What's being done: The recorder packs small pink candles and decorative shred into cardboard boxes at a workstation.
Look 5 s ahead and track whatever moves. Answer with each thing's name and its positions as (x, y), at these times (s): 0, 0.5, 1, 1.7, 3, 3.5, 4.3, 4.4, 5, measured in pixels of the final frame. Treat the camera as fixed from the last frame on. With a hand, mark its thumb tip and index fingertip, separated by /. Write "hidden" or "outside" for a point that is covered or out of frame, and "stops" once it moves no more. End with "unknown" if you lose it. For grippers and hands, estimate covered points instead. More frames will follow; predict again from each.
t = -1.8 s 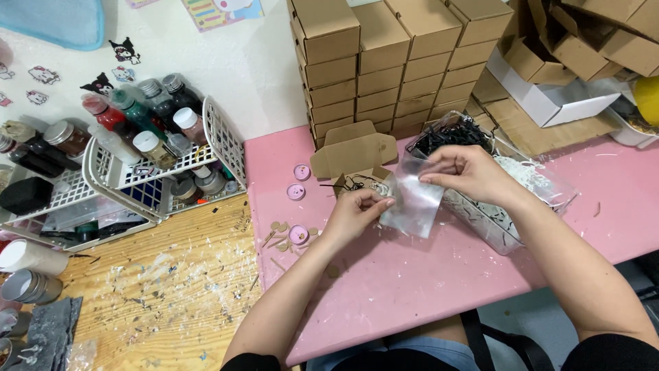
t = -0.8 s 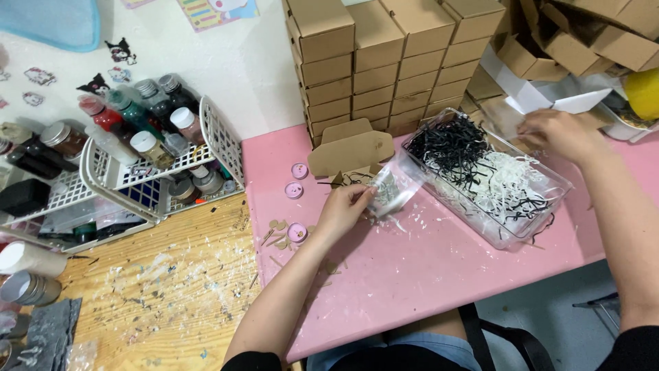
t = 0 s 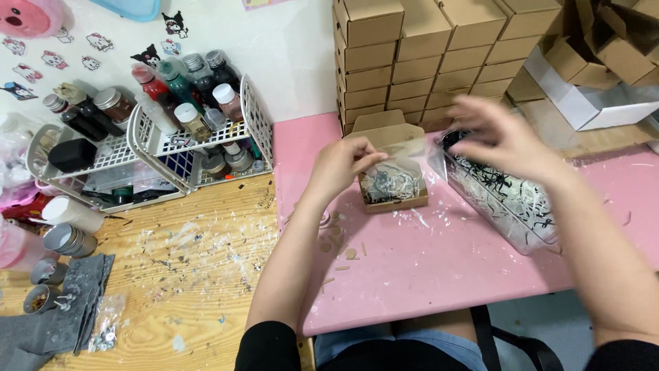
clear plastic bag: (404, 168) (400, 177) (398, 195) (392, 194) (403, 176) (411, 177) (416, 171) (417, 171) (428, 165)
small pink candle: hidden hidden hidden hidden (424, 119) (422, 118) (430, 122) (430, 125) (430, 141)
left hand: (383, 155)/(374, 161) (379, 167)/(375, 163) (390, 192)/(396, 175) (383, 186)/(382, 181) (403, 167)/(400, 153) (409, 158)/(406, 147) (419, 145)/(411, 135) (417, 144)/(411, 133) (425, 133)/(412, 128)
right hand: (458, 150)/(455, 104) (424, 166)/(427, 140) (404, 196)/(404, 187) (399, 186)/(390, 157) (429, 141)/(434, 92) (429, 137)/(418, 102) (434, 132)/(426, 110) (434, 128)/(424, 110) (440, 113)/(428, 101)

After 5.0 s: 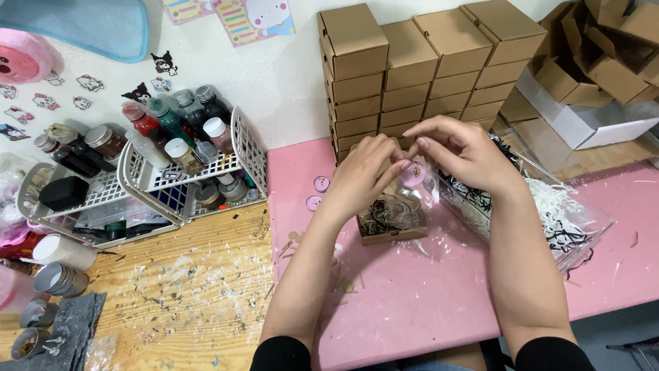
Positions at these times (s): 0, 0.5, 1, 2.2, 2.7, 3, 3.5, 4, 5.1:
clear plastic bag: (412, 198) (415, 204) (395, 191) (369, 205) (376, 220) (377, 206) stops
small pink candle: (412, 174) (413, 189) (399, 184) (382, 197) (385, 218) (383, 207) stops
small cardboard box: (391, 214) (391, 214) (391, 214) (391, 214) (391, 214) (391, 214) (378, 197) (380, 186) (386, 193)
left hand: (408, 165)/(395, 159) (407, 166)/(398, 161) (381, 160)/(371, 141) (352, 207)/(355, 204) (351, 212)/(353, 197) (360, 204)/(339, 203) (368, 243)/(362, 188) (377, 230)/(340, 163) (381, 215)/(349, 176)
right hand: (421, 144)/(409, 133) (414, 163)/(408, 133) (414, 156)/(406, 154) (381, 173)/(376, 171) (372, 206)/(366, 204) (376, 191)/(374, 174) (409, 191)/(408, 186) (423, 175)/(416, 174) (432, 172)/(415, 158)

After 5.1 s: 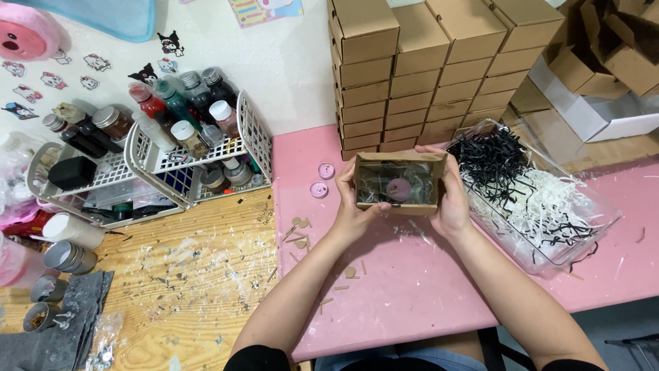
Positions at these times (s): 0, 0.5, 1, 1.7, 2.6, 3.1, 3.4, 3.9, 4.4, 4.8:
small cardboard box: (398, 182) (403, 182) (394, 182) (390, 183) (445, 108) (433, 10) (426, 5) stops
small cardboard box: hidden hidden hidden hidden hidden hidden hidden outside outside (611, 79)
left hand: (390, 205)/(359, 165) (393, 204)/(364, 170) (373, 204)/(363, 159) (371, 191)/(363, 157) (352, 173)/(362, 155) (370, 175)/(359, 148) (368, 173)/(356, 149) (379, 188)/(377, 163) (382, 196)/(386, 175) (395, 201)/(399, 184)
right hand: (445, 163)/(428, 148) (457, 160)/(428, 160) (444, 185)/(414, 164) (402, 202)/(402, 169) (453, 158)/(484, 128) (410, 59)/(441, 6) (416, 67)/outside (625, 100)/outside outside (605, 123)/(656, 99)

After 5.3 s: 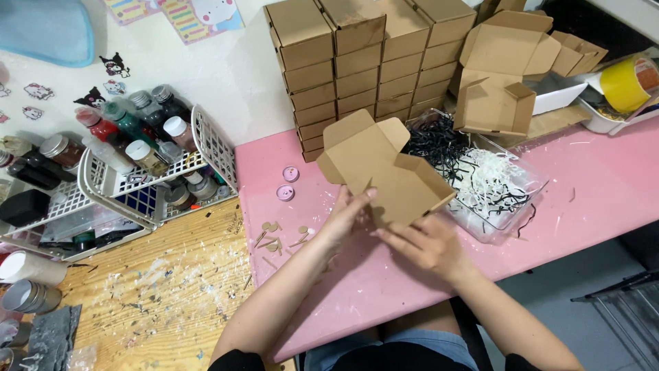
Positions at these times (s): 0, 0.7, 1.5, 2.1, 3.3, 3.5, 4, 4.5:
small cardboard box: (389, 175) (354, 187) (359, 198) (359, 198) (359, 198) (359, 198) (357, 191) (353, 184)
small cardboard box: (499, 82) (499, 82) (499, 82) (499, 82) (499, 82) (499, 82) (496, 86) (628, 134)
clump of white paper shred: hidden (479, 170) (487, 168) (526, 68) (379, 216) (371, 206) (376, 203) (367, 194)
left hand: (367, 189)/(362, 181) (338, 197)/(305, 178) (465, 180)/(462, 173) (483, 178)/(477, 162) (378, 225)/(381, 211) (357, 218)/(358, 206) (367, 217)/(367, 206) (372, 228)/(372, 219)
right hand: (394, 242)/(381, 229) (478, 174)/(489, 144) (501, 153)/(499, 145) (561, 54)/(568, 41) (378, 208)/(361, 195) (386, 184)/(377, 172) (498, 137)/(494, 136) (583, 183)/(592, 178)

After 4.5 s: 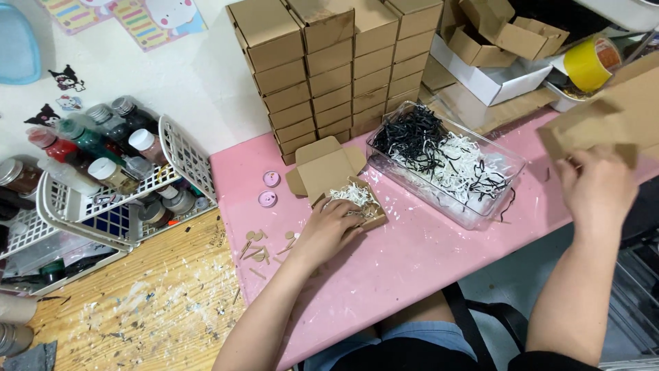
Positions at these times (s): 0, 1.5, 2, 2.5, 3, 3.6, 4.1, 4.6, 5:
clear plastic bag: hidden (486, 118) (415, 112) (392, 160) (351, 209) (354, 217) (354, 226) (364, 244) (361, 270)
small cardboard box: (608, 118) (531, 159) stops
clump of white paper shred: (353, 197) (351, 206) (362, 213) (367, 213) (337, 216) stops
left hand: (360, 232)/(360, 222) (368, 234)/(362, 216) (373, 232)/(360, 198) (375, 239)/(363, 217) (322, 192)/(328, 182) (347, 205)/(347, 204) (353, 209)/(346, 194) (356, 226)/(350, 217) (365, 245)/(360, 235)
right hand: (564, 169)/(573, 164) (490, 103)/(493, 100) (439, 116)/(437, 112) (396, 154)/(391, 151) (369, 204)/(366, 203) (368, 215)/(362, 191) (365, 223)/(365, 215) (363, 206)/(351, 189) (276, 214)/(260, 189)

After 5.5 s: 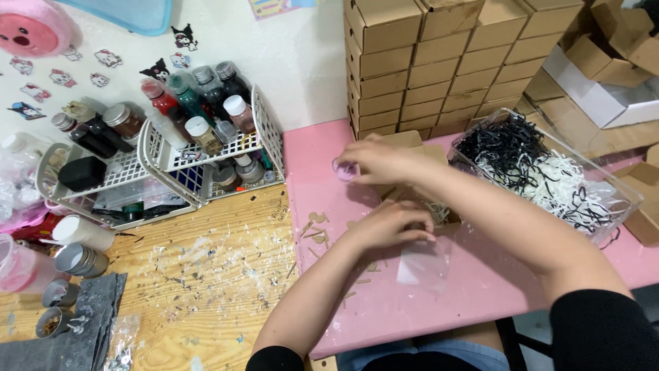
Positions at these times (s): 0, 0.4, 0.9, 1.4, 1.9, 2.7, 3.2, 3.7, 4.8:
clear plastic bag: (424, 263) (424, 235) (429, 228) (423, 225) (420, 235) (422, 234) (408, 228) (418, 219) (430, 189)
small pink candle: (346, 170) (434, 183) (455, 187) (449, 177) (442, 184) (439, 182) (437, 192) (424, 202) (441, 192)
left hand: (430, 242)/(428, 234) (426, 221)/(423, 209) (440, 212)/(439, 199) (427, 198)/(423, 188) (425, 198)/(419, 189) (427, 211)/(428, 200) (432, 196)/(431, 189) (432, 191)/(428, 184) (423, 187)/(425, 167)
right hand: (352, 186)/(341, 166) (444, 201)/(432, 172) (469, 202)/(456, 173) (454, 198)/(447, 164) (448, 200)/(441, 171) (448, 193)/(434, 173) (448, 198)/(433, 180) (446, 194)/(434, 189) (452, 175)/(451, 167)

